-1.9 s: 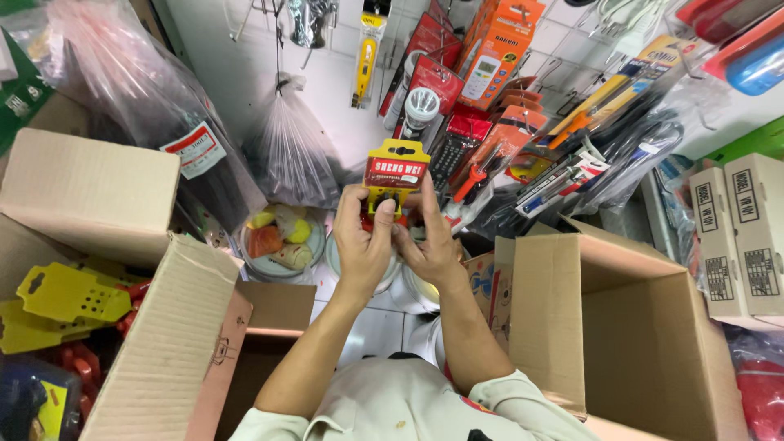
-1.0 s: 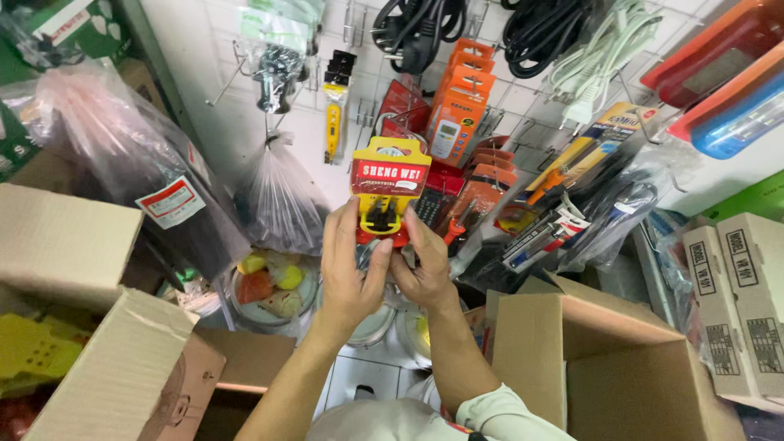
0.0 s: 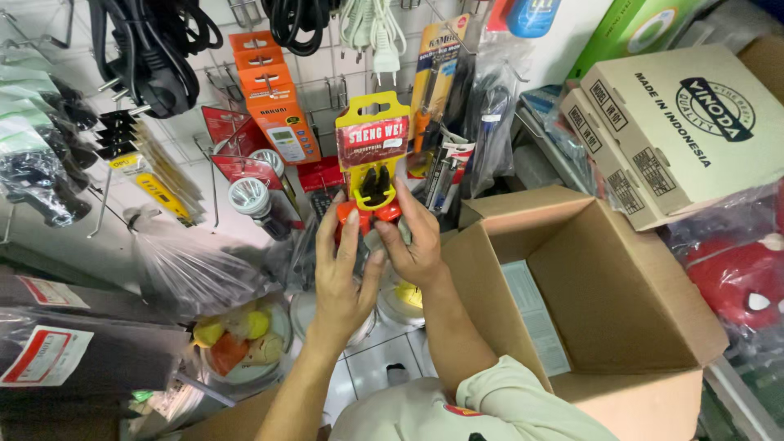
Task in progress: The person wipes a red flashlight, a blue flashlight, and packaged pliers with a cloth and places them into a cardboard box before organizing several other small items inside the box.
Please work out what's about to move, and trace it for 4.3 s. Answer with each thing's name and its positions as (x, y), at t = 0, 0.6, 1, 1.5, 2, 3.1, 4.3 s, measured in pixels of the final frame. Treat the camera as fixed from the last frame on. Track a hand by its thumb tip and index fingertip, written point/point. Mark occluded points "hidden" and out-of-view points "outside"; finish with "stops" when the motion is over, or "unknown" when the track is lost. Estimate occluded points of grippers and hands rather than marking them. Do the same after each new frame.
red-handled pliers on yellow card: (372, 178) (347, 237) (333, 297) (331, 324) (322, 290) (294, 243) (299, 265)
pale green cloth: hidden (395, 268) (377, 305) (362, 327) (331, 287) hidden (325, 351)
left hand: (380, 250)/(353, 208) (372, 277)/(338, 249) (360, 312)/(315, 296) (332, 329)/(324, 323) (309, 302)/(306, 300) (295, 262)/(259, 249) (323, 344)/(309, 332)
right hand: (379, 224)/(398, 182) (371, 268)/(379, 228) (361, 309)/(359, 280) (350, 333)/(342, 312) (330, 296)/(322, 259) (291, 260)/(290, 224) (330, 332)/(318, 338)

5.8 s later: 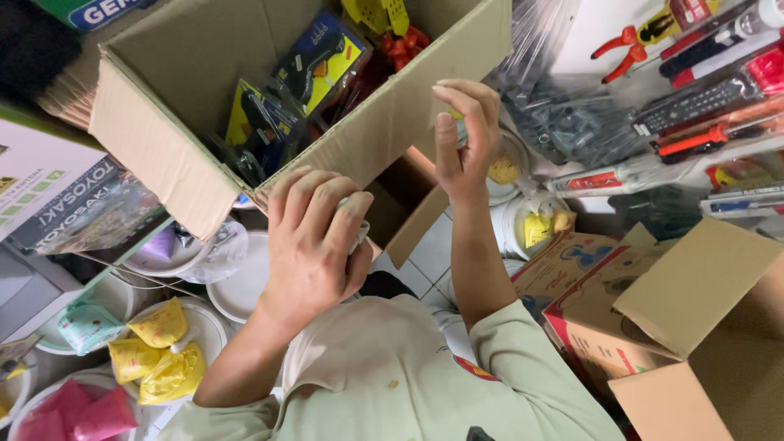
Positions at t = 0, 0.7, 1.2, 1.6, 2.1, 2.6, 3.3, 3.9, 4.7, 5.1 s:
pale green cloth: (358, 233) (293, 239) (303, 248) (329, 236) (326, 245) (298, 269) (283, 339) (240, 349) (157, 343) (127, 419)
long cardboard box of packaged tools: (306, 92) (319, 93) (340, 82) (342, 85) (333, 106) (341, 123) (338, 177) (286, 217) (221, 233) (214, 291)
left hand: (363, 235)/(364, 196) (284, 226)/(272, 207) (295, 225)/(287, 232) (319, 219)/(301, 217) (314, 219)/(298, 228) (303, 240)/(276, 248) (301, 314)/(268, 307) (228, 322)/(206, 335) (149, 311)/(132, 324) (144, 391)/(122, 411)
right hand: (444, 113)/(443, 92) (472, 39)/(458, 43) (504, 22)/(501, 42) outside (469, 7)/outside (523, 12)/(544, 1) (532, 60)/(552, 39) (422, 132)/(429, 123) (342, 178)/(359, 179) (322, 239)/(335, 236)

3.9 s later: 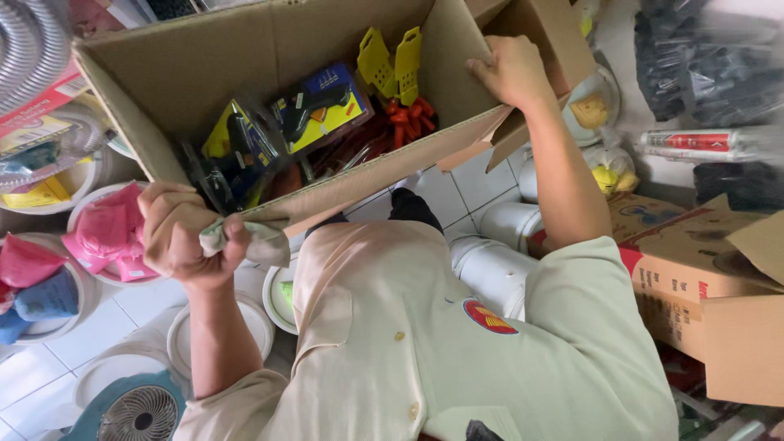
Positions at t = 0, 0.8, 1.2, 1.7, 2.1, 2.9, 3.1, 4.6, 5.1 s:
pale green cloth: (245, 240) (159, 223) (125, 286) (234, 247) (341, 232) (375, 195) (379, 201) (445, 296) (474, 295)
long cardboard box of packaged tools: (306, 123) (232, 127) (218, 186) (231, 211) stops
small empty cardboard box: (533, 49) (533, 49) (533, 49) (533, 49) (406, 138) (418, 128) (410, 134) (434, 240) (427, 217)
left hand: (237, 211)/(213, 220) (154, 190)/(135, 199) (143, 265)/(120, 278) (244, 241)/(227, 241) (349, 240)/(343, 227) (405, 211)/(430, 178) (412, 218)/(438, 189) (442, 300)/(462, 279) (467, 298)/(496, 271)
right hand: (467, 63)/(477, 54) (369, 98)/(385, 104) (335, 158)/(349, 158) (397, 181)/(428, 185) (406, 189)/(418, 198) (423, 177)/(437, 184) (437, 184)/(440, 185) (501, 285)/(503, 288) (498, 276)/(507, 270)

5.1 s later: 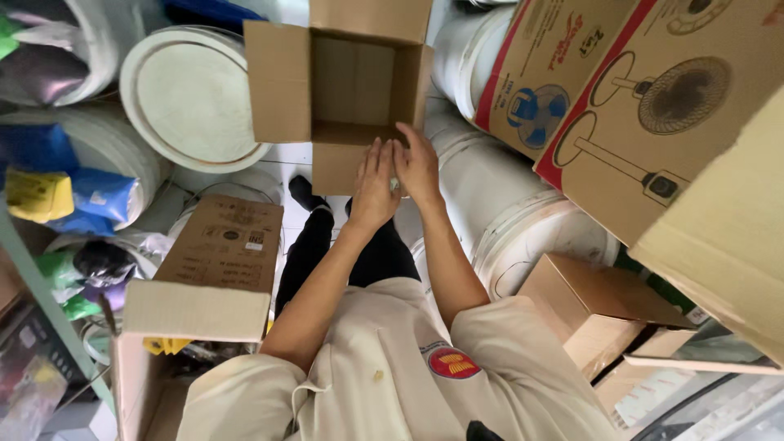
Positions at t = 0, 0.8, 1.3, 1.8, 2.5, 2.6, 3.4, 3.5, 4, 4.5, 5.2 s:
pale green cloth: (394, 185) (365, 214) (288, 289) (149, 394) outside outside outside outside (70, 406) (73, 411) outside
long cardboard box of packaged tools: (190, 355) (190, 355) (190, 355) (190, 355) (137, 339) (141, 332) (115, 359) (100, 373) (149, 326) (174, 317) (77, 251)
left hand: (394, 189)/(388, 142) (370, 217)/(346, 171) (305, 290)/(260, 242) (152, 395)/(112, 385) outside outside outside outside (51, 360)/(49, 358) (80, 366)/(83, 366) outside
right hand: (397, 141)/(400, 122) (357, 183)/(345, 162) (277, 245)/(250, 208) (149, 361)/(90, 345) (121, 279)/(112, 260) (113, 278)/(122, 263) (77, 311)/(67, 295) (57, 352)/(34, 349) (184, 376)/(221, 368) (215, 348)/(230, 351) (126, 252)/(139, 247)

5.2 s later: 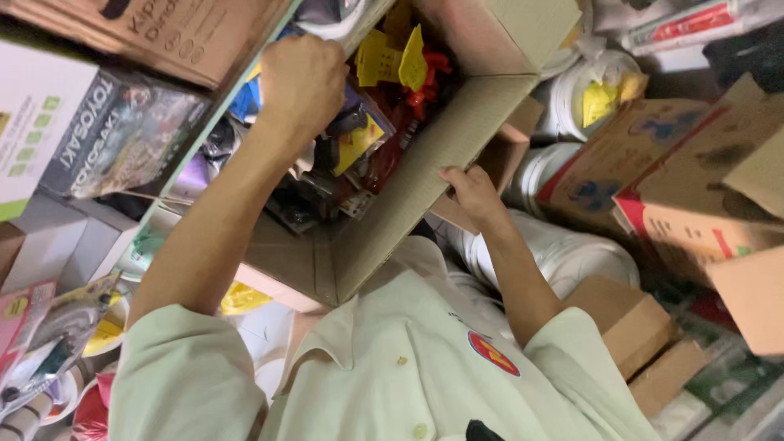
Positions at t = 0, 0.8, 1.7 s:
pale green cloth: (303, 159) hidden (421, 50)
long cardboard box of packaged tools: (368, 141) (420, 59) (411, 35)
left hand: (331, 77)/(323, 80) outside (423, 55)/(418, 47)
right hand: (448, 171)/(438, 174) (483, 60)/(475, 77) (529, 13)/(520, 33)

